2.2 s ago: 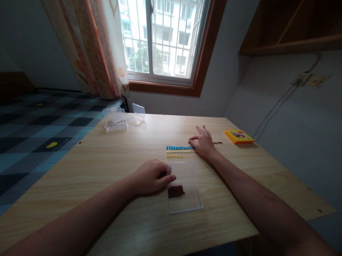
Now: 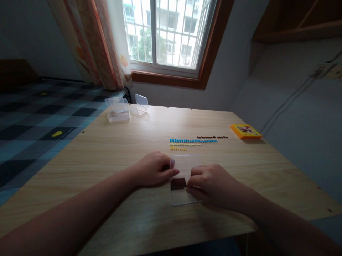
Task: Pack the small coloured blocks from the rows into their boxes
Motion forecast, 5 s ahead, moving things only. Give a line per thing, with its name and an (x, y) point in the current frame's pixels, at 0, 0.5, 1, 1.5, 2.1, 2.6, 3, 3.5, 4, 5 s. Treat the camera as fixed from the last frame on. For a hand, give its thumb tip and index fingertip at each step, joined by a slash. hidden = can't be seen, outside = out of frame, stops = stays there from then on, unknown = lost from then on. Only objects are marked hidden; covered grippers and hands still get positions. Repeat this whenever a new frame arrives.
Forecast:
right hand: (191, 187)/(196, 193) (195, 189)/(193, 195) (197, 191)/(193, 197) (197, 192)/(196, 199) (199, 191)/(203, 196) (198, 191)/(201, 197) (205, 173)/(199, 177) (207, 129)/(204, 130) (198, 135)/(196, 136) (199, 132)/(198, 134)

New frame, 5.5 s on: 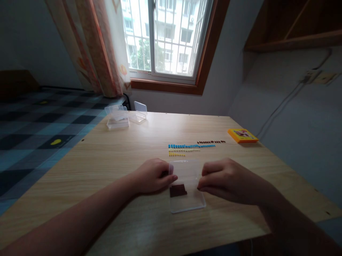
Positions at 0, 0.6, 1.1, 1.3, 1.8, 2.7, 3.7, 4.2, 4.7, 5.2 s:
small brown block: (198, 188) (192, 189) (190, 189) (187, 187) (187, 187) (187, 187) (187, 185) stops
right hand: (204, 188)/(203, 192) (198, 187)/(200, 194) (198, 191)/(198, 197) (195, 189)/(189, 193) (196, 189)/(189, 193) (193, 186)/(196, 192) (194, 189)/(198, 195) (194, 190)/(198, 196) (199, 177)/(195, 180) (204, 137)/(202, 138)

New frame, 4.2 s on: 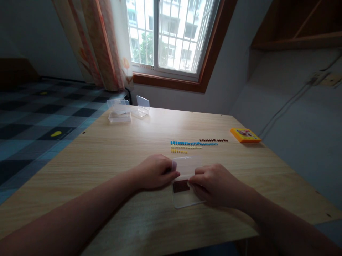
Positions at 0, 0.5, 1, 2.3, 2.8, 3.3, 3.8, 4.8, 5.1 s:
small brown block: (200, 140) (200, 140) (200, 140) (199, 136) (209, 185) (192, 186) stops
right hand: (196, 187)/(200, 193) (202, 174)/(198, 177) (207, 135)/(205, 135) (199, 136)/(198, 137) (212, 183)/(207, 187) (195, 186)/(198, 193) (197, 187)/(196, 194) (196, 188)/(200, 195) (196, 187)/(200, 195)

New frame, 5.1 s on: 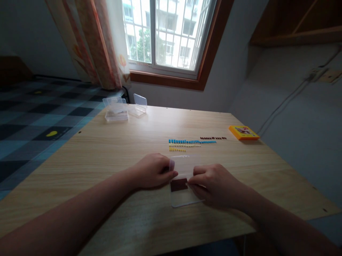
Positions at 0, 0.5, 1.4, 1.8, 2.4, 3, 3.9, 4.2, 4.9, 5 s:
small brown block: (201, 138) (201, 138) (201, 138) (201, 138) (200, 137) (198, 130) (192, 184) (194, 184) (191, 183) (191, 182)
right hand: (194, 185)/(198, 193) (195, 186)/(198, 192) (194, 185)/(196, 191) (214, 147)/(209, 149) (200, 137)/(202, 136) (199, 131)/(199, 131) (197, 184)/(193, 187) (199, 181)/(194, 185) (195, 181)/(192, 185) (196, 181)/(192, 185)

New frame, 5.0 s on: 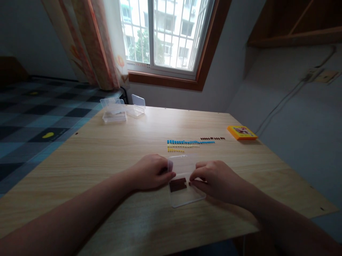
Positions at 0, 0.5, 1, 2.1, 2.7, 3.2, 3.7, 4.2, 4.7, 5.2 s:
small brown block: (201, 139) (201, 139) (201, 139) (201, 139) (201, 139) (201, 139) (201, 136) (200, 136) (195, 186) (190, 189)
right hand: (195, 182)/(191, 186) (193, 184)/(193, 192) (192, 185)/(192, 193) (219, 130)/(215, 128) (209, 134)/(205, 133) (204, 135)/(199, 135) (199, 136)/(199, 135) (200, 135)/(199, 136) (200, 187)/(197, 191) (193, 190)/(199, 194)

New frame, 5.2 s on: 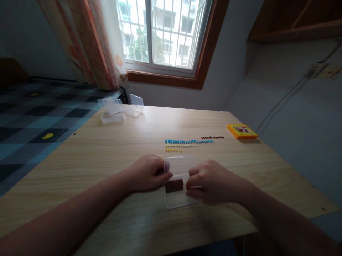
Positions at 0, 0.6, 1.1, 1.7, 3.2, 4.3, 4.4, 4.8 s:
right hand: (190, 190)/(196, 195) (198, 192)/(197, 199) (191, 187)/(195, 192) (189, 187)/(195, 193) (231, 122)/(223, 127) (221, 136)/(223, 135) (222, 136)/(224, 136) (223, 137)/(226, 138)

